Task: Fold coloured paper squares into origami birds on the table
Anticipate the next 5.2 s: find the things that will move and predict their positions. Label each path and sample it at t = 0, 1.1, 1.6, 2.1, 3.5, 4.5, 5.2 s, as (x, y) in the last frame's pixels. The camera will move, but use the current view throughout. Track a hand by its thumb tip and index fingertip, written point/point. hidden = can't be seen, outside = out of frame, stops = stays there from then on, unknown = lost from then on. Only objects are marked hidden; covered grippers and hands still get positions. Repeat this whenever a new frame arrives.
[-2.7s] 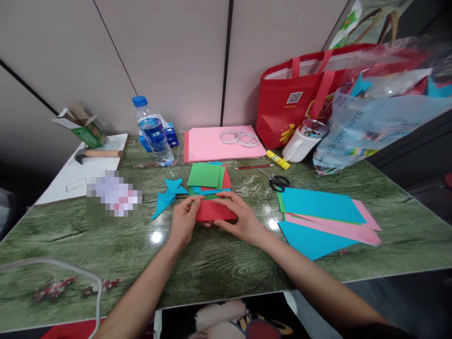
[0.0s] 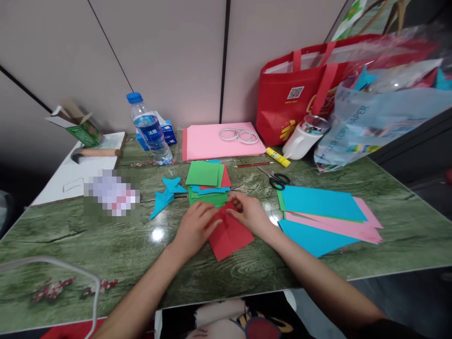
red origami paper: (227, 232) (228, 239) (227, 239) (228, 238) (230, 241) stops
left hand: (222, 222)/(221, 214) (216, 236)/(223, 229) (213, 236)/(223, 227) (217, 228)/(219, 216) (224, 242)/(226, 231) (223, 240)/(225, 226) (221, 232)/(226, 228)
right hand: (229, 211)/(228, 203) (238, 232)/(226, 224) (240, 233)/(227, 225) (239, 233)/(226, 224) (237, 235)/(225, 229) (236, 236)/(225, 230) (240, 238)/(230, 232)

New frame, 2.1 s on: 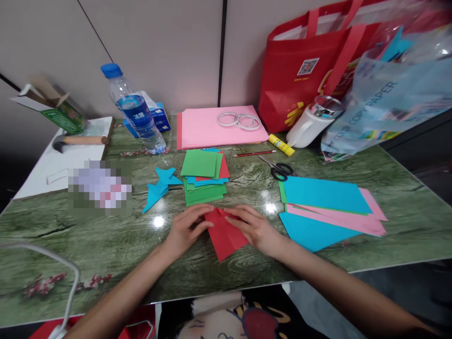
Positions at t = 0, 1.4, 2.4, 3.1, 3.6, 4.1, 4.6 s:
red origami paper: (224, 234) (227, 236) (225, 238) (225, 239) (228, 236) (235, 213) (229, 210)
left hand: (212, 223)/(215, 210) (221, 238)/(223, 226) (219, 234)/(222, 220) (217, 225)/(222, 221) (213, 230)/(224, 221) (217, 226)/(223, 224) (215, 235)/(224, 227)
right hand: (236, 227)/(222, 219) (234, 230)/(221, 223) (233, 230)/(221, 224) (237, 232)/(226, 225) (254, 237)/(240, 228) (229, 249)/(225, 241) (235, 238)/(231, 234)

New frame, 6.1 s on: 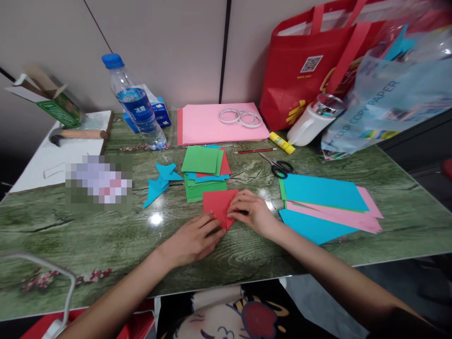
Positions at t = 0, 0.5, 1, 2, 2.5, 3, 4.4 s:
red origami paper: (220, 208) (220, 208) (220, 208) (219, 207) (219, 207) (219, 208) (236, 220)
left hand: (217, 241)/(227, 232) (216, 241)/(227, 232) (218, 242)/(230, 232) (217, 244)/(232, 232) (217, 244)/(232, 232) (222, 245)/(230, 233) (221, 228)/(218, 225)
right hand: (227, 215)/(228, 216) (225, 214)/(227, 216) (225, 214)/(226, 215) (225, 214)/(227, 215) (226, 213)/(226, 215) (233, 219)/(227, 216) (240, 217)/(232, 200)

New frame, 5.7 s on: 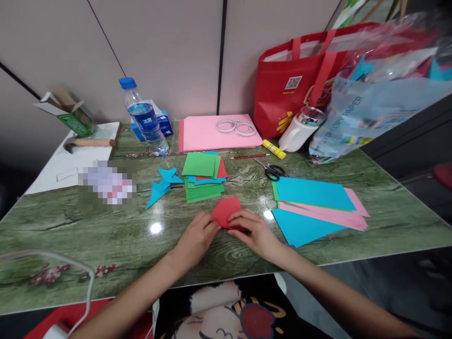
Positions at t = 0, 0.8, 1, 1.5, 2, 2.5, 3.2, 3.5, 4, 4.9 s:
left hand: (219, 230)/(222, 231) (218, 218)/(218, 221) (215, 225)/(219, 222) (208, 245)/(219, 229) (209, 246)/(218, 230) (210, 249)/(221, 232) (226, 244)/(222, 226) stops
right hand: (230, 231)/(228, 228) (230, 218)/(232, 223) (230, 218)/(232, 222) (230, 217)/(232, 221) (230, 217)/(231, 221) (230, 217)/(232, 221) (231, 216)/(231, 217) (235, 218)/(234, 217) (236, 217)/(236, 216) (238, 239)/(229, 229)

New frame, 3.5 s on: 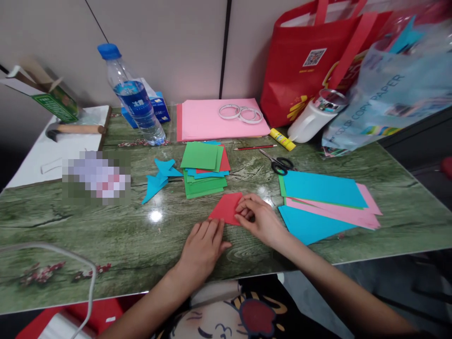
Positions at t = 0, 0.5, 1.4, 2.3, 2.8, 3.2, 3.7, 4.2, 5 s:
red origami paper: (227, 209) (227, 209) (229, 210) (232, 231) (230, 233) (230, 234) (228, 237) (228, 240) (226, 241)
left hand: (231, 243)/(223, 223) (231, 242)/(224, 222) (231, 241)/(225, 224) (220, 241)/(226, 225) (220, 237)/(222, 226) stops
right hand: (239, 216)/(237, 215) (240, 215)/(239, 214) (241, 238)/(231, 227) (239, 217)/(233, 207) (237, 220)/(228, 212) (237, 221)/(227, 213) (235, 231)/(224, 218) (240, 245)/(228, 229) (240, 247)/(225, 230)

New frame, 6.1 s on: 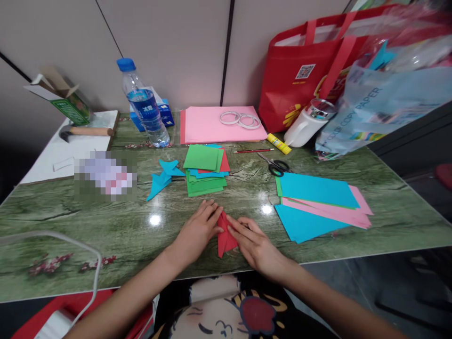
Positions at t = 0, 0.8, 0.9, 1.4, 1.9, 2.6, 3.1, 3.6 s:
left hand: (223, 229)/(224, 210) (222, 228)/(223, 211) (222, 230)/(224, 212) (221, 228)/(224, 213) (220, 234)/(229, 225) (220, 235)/(229, 228) (221, 233)/(228, 229) (221, 229)/(224, 229)
right hand: (239, 242)/(224, 229) (238, 243)/(225, 230) (238, 243)/(225, 230) (238, 243)/(226, 229) (238, 242)/(225, 229) (237, 241)/(224, 228) (237, 241)/(223, 228) (238, 232)/(225, 227)

